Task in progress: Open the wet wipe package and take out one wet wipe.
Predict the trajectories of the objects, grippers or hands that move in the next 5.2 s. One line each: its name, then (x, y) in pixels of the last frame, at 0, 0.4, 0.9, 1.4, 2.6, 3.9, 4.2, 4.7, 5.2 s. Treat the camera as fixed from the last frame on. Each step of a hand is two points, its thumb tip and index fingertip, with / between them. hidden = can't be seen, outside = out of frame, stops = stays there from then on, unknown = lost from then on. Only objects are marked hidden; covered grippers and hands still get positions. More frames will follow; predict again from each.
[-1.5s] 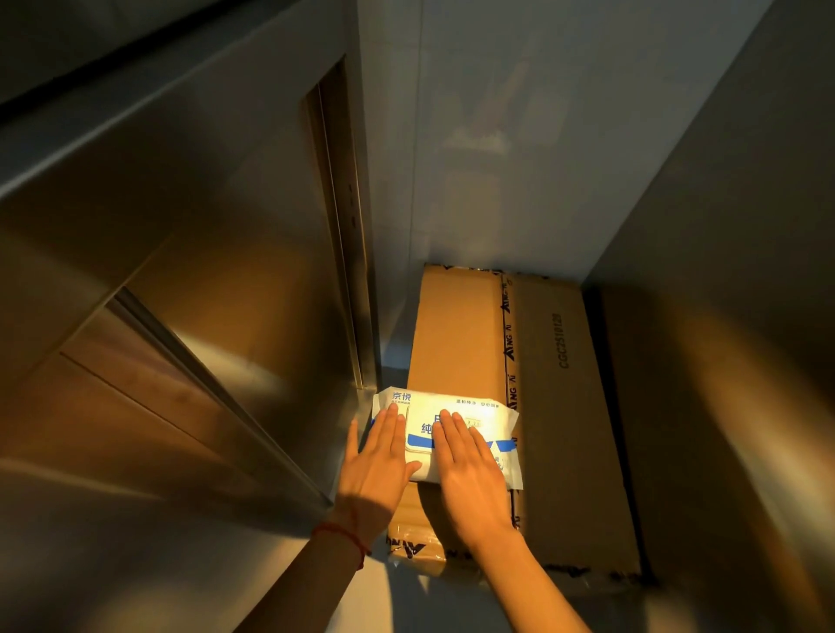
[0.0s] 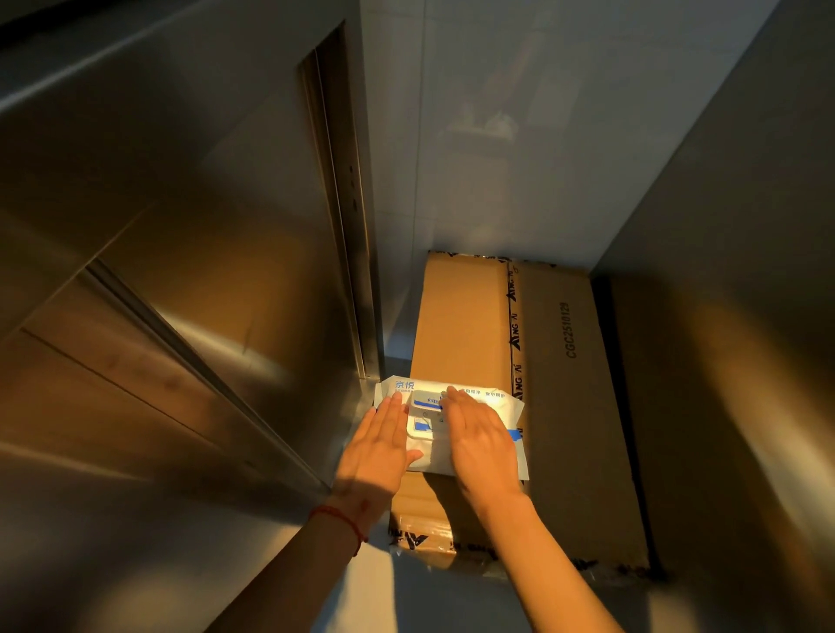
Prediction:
right hand: (438, 483)/(450, 422) (431, 481)/(435, 418) (432, 479)/(430, 422) (432, 454)/(438, 395) (418, 420)/(444, 368) (421, 420)/(431, 384) (417, 429)/(424, 393) (428, 430)/(429, 395) (438, 471)/(441, 431)

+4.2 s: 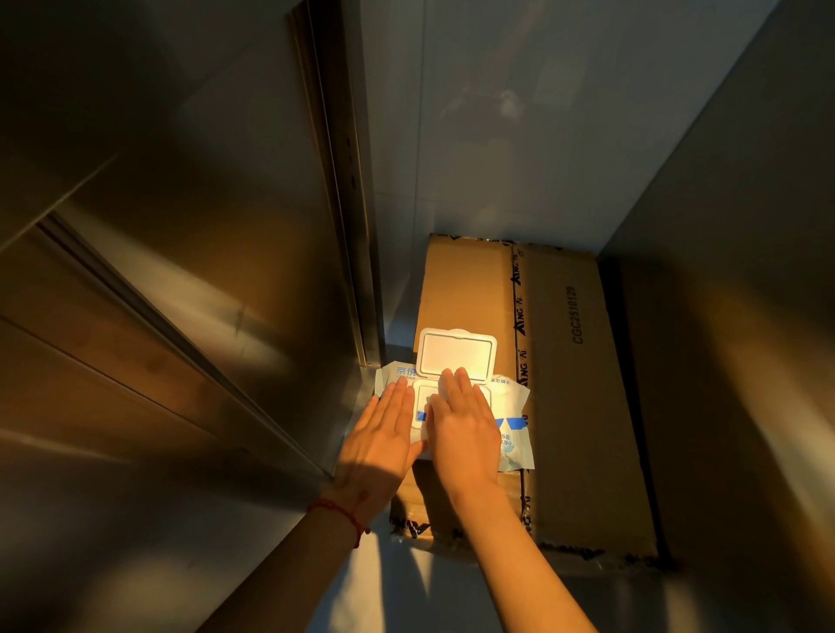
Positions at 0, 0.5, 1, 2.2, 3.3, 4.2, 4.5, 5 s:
right hand: (419, 416)/(427, 379) (431, 417)/(431, 382) (441, 459)/(444, 419) (476, 455)/(482, 415) (499, 455)/(503, 413) (514, 441)/(509, 401) (519, 442)/(513, 402) (518, 449)/(514, 407)

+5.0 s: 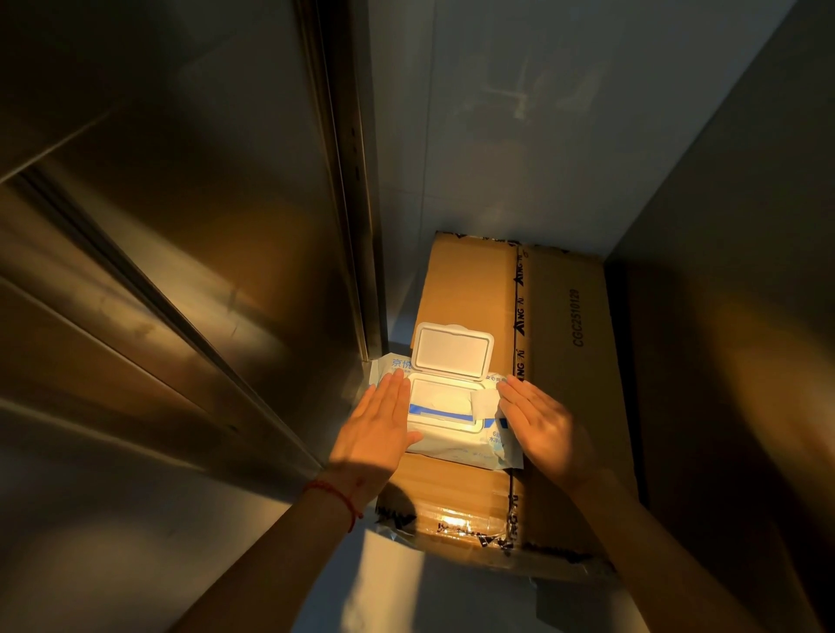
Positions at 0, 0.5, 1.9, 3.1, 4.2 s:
left hand: (421, 423)/(403, 363) (420, 422)/(403, 362) (418, 420)/(405, 364) (400, 423)/(383, 374) (419, 421)/(408, 371)
right hand: (509, 447)/(507, 404) (509, 449)/(508, 407) (444, 445)/(439, 393) (410, 462)/(420, 396) (421, 416)/(421, 383)

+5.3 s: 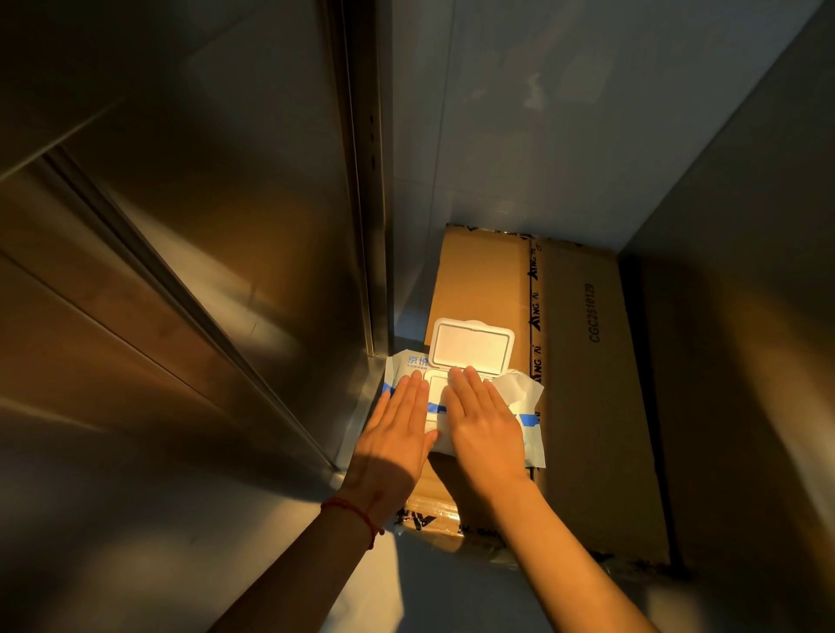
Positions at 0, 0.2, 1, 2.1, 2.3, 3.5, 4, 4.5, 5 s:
left hand: (437, 419)/(431, 374) (437, 419)/(429, 373) (437, 422)/(426, 370) (440, 423)/(427, 371) (440, 423)/(425, 369) (444, 418)/(429, 366) (448, 418)/(430, 364) (436, 474)/(421, 411) (448, 418)/(433, 363)
right hand: (452, 465)/(457, 410) (443, 419)/(442, 372) (462, 422)/(458, 374) (462, 414)/(458, 376) (465, 414)/(460, 372) (471, 472)/(474, 420) (455, 461)/(472, 398) (458, 461)/(466, 412) (454, 460)/(465, 402)

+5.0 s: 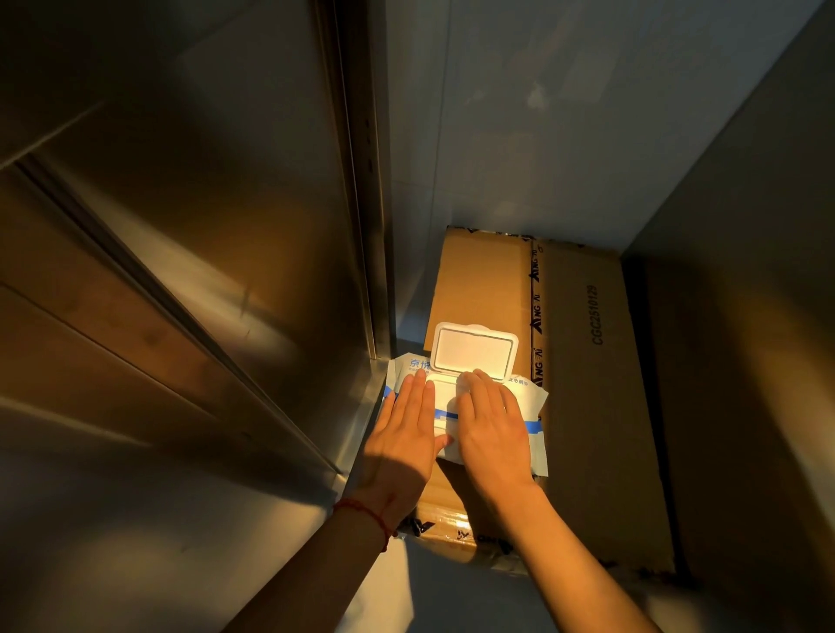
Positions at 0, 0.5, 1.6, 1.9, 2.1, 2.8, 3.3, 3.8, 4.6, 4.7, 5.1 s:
left hand: (447, 422)/(432, 366) (442, 482)/(426, 417) (441, 460)/(425, 391) (445, 451)/(429, 386) (447, 422)/(433, 371) stops
right hand: (453, 465)/(465, 406) (456, 458)/(462, 415) (457, 449)/(470, 410) (460, 440)/(469, 406) (463, 442)/(470, 414) (464, 440)/(473, 419) (465, 432)/(470, 425) (463, 440)/(470, 415) (461, 436)/(469, 429) (459, 434)/(467, 430) (468, 425)/(463, 435)

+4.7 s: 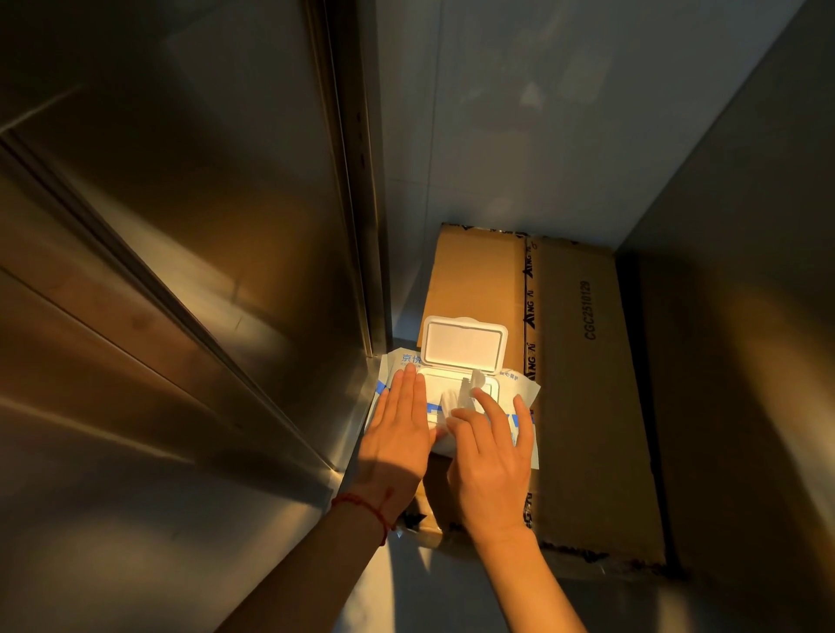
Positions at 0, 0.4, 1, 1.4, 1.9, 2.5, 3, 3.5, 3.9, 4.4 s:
white wet wipe: (451, 402) (453, 404) (454, 408) (455, 409) (456, 415) (454, 411) (456, 414) (457, 418) (461, 421) (460, 430)
right hand: (451, 426)/(458, 421) (458, 416)/(454, 426) (439, 443)/(451, 436) (444, 444)/(454, 437) (441, 457)/(456, 450) (445, 447)/(449, 424) (441, 463)/(449, 444) (441, 468)/(454, 450) (443, 469)/(459, 448) (452, 451)/(469, 437)

